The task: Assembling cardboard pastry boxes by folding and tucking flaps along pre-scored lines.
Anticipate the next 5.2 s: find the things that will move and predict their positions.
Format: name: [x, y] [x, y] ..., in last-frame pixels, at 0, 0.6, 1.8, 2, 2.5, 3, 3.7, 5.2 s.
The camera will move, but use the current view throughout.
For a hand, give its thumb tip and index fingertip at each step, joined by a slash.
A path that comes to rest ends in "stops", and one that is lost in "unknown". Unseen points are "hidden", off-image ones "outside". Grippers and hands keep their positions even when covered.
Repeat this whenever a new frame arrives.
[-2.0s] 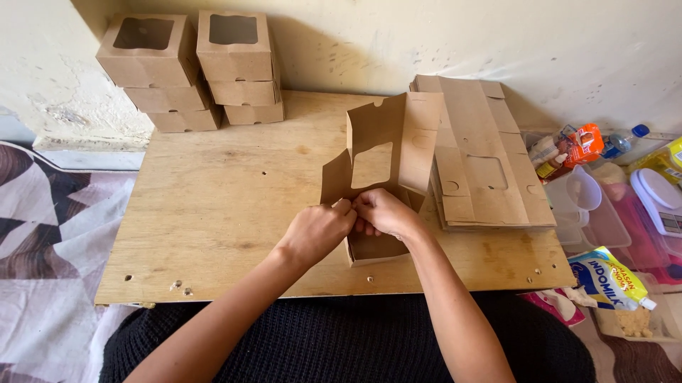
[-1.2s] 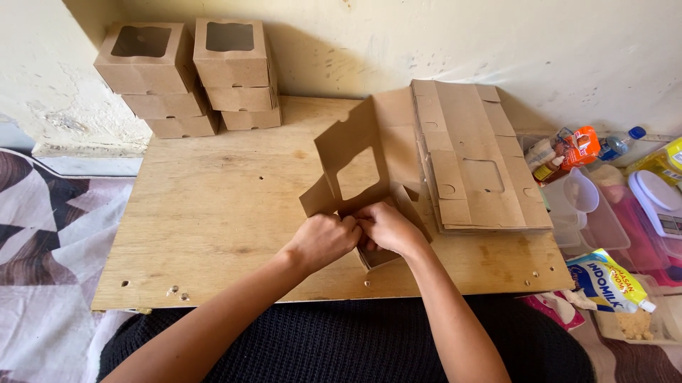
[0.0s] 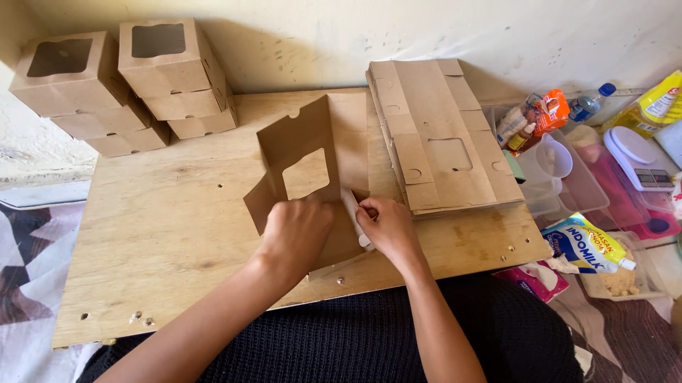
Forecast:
partly folded brown cardboard pastry box: [314, 197] [308, 197] [320, 191] [321, 185] [323, 192] [323, 192] [321, 192] [330, 190]
left hand: [303, 221]/[313, 225] [350, 188]/[355, 190] [336, 212]/[337, 202] [341, 207]/[341, 212] [348, 209]/[349, 205] [351, 213]/[356, 199] [346, 206]/[354, 200] [351, 215]/[353, 212]
right hand: [357, 211]/[357, 213] [363, 216]/[364, 218] [367, 211]/[361, 210] [363, 209]/[361, 215] [367, 206]/[361, 205] [360, 200]/[361, 204] [366, 197]/[364, 206] [358, 203]/[360, 203]

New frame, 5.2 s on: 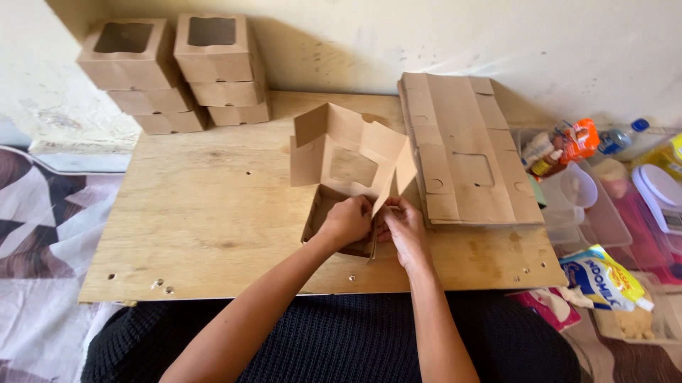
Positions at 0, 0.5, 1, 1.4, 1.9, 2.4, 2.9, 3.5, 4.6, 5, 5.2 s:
partly folded brown cardboard pastry box: [351, 188] [344, 192] [338, 191] [344, 194] [364, 198] [372, 189] [374, 185] [355, 182] [368, 192] stops
left hand: [368, 215]/[370, 213] [319, 185]/[310, 173] [298, 163]/[297, 163] [299, 185]/[298, 187] [315, 180]/[298, 151] [334, 186]/[342, 190] [338, 193]/[346, 198] [348, 206]/[346, 211] [352, 205]/[350, 204] [338, 205]/[340, 204] [342, 206]/[342, 204]
right hand: [377, 203]/[378, 204] [377, 208]/[379, 206] [428, 186]/[437, 187] [283, 171]/[295, 138] [323, 196]/[320, 189] [355, 202]/[360, 203] [354, 201]/[353, 203] [353, 200]/[349, 205] [352, 208]/[354, 191] [360, 207]/[352, 204] [356, 208]/[356, 203]

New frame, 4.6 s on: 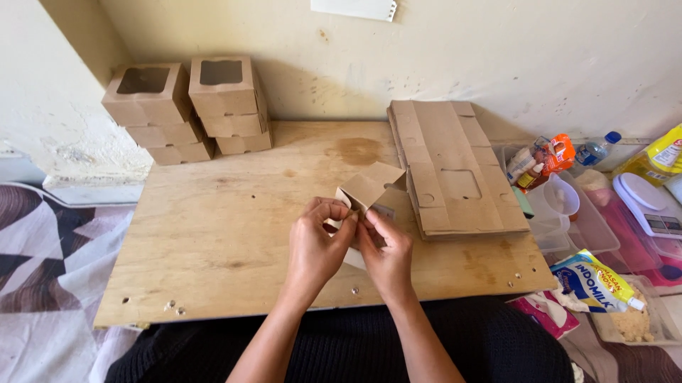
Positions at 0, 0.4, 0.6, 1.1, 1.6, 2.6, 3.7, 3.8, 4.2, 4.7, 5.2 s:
partly folded brown cardboard pastry box: [368, 209] [367, 214] [369, 213] [365, 215] [374, 224] [360, 201] [356, 227] [354, 228] [360, 227] [363, 224] [359, 231]
left hand: [354, 220]/[352, 221] [342, 221]/[343, 221] [345, 222]/[344, 221] [355, 225]/[355, 223] [344, 217]/[345, 217] [348, 223]/[348, 220] [326, 234]/[325, 226] [320, 235]/[322, 230] [330, 235]/[334, 232] [331, 221]/[330, 222] [313, 224]/[314, 223]
right hand: [354, 223]/[355, 207] [362, 223]/[354, 220] [358, 224]/[357, 219] [360, 224]/[357, 215] [364, 225]/[358, 222] [359, 221]/[352, 219] [345, 230]/[343, 234] [340, 233]/[338, 235] [344, 232]/[342, 235] [334, 221]/[334, 224] [332, 227]/[337, 226]

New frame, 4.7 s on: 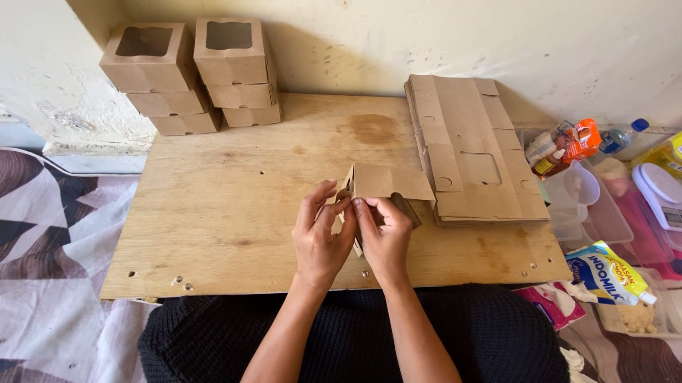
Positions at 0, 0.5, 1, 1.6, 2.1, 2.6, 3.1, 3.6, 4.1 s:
partly folded brown cardboard pastry box: [384, 204] [377, 212] [370, 213] [372, 206] [373, 195] [360, 193] [369, 188] stops
left hand: [349, 200]/[349, 201] [329, 203]/[331, 201] [326, 199]/[328, 186] [336, 227]/[321, 213] [391, 214]/[390, 223] [384, 210]/[383, 226] [382, 213]/[391, 216] [386, 214]/[392, 211] [385, 221]/[396, 216]
right hand: [353, 200]/[352, 203] [348, 206]/[352, 205] [343, 202]/[342, 218] [403, 246]/[401, 246] [420, 210]/[419, 201] [407, 213]/[401, 210] [398, 209]/[398, 211] [394, 213]/[397, 220] [395, 218]/[402, 233]

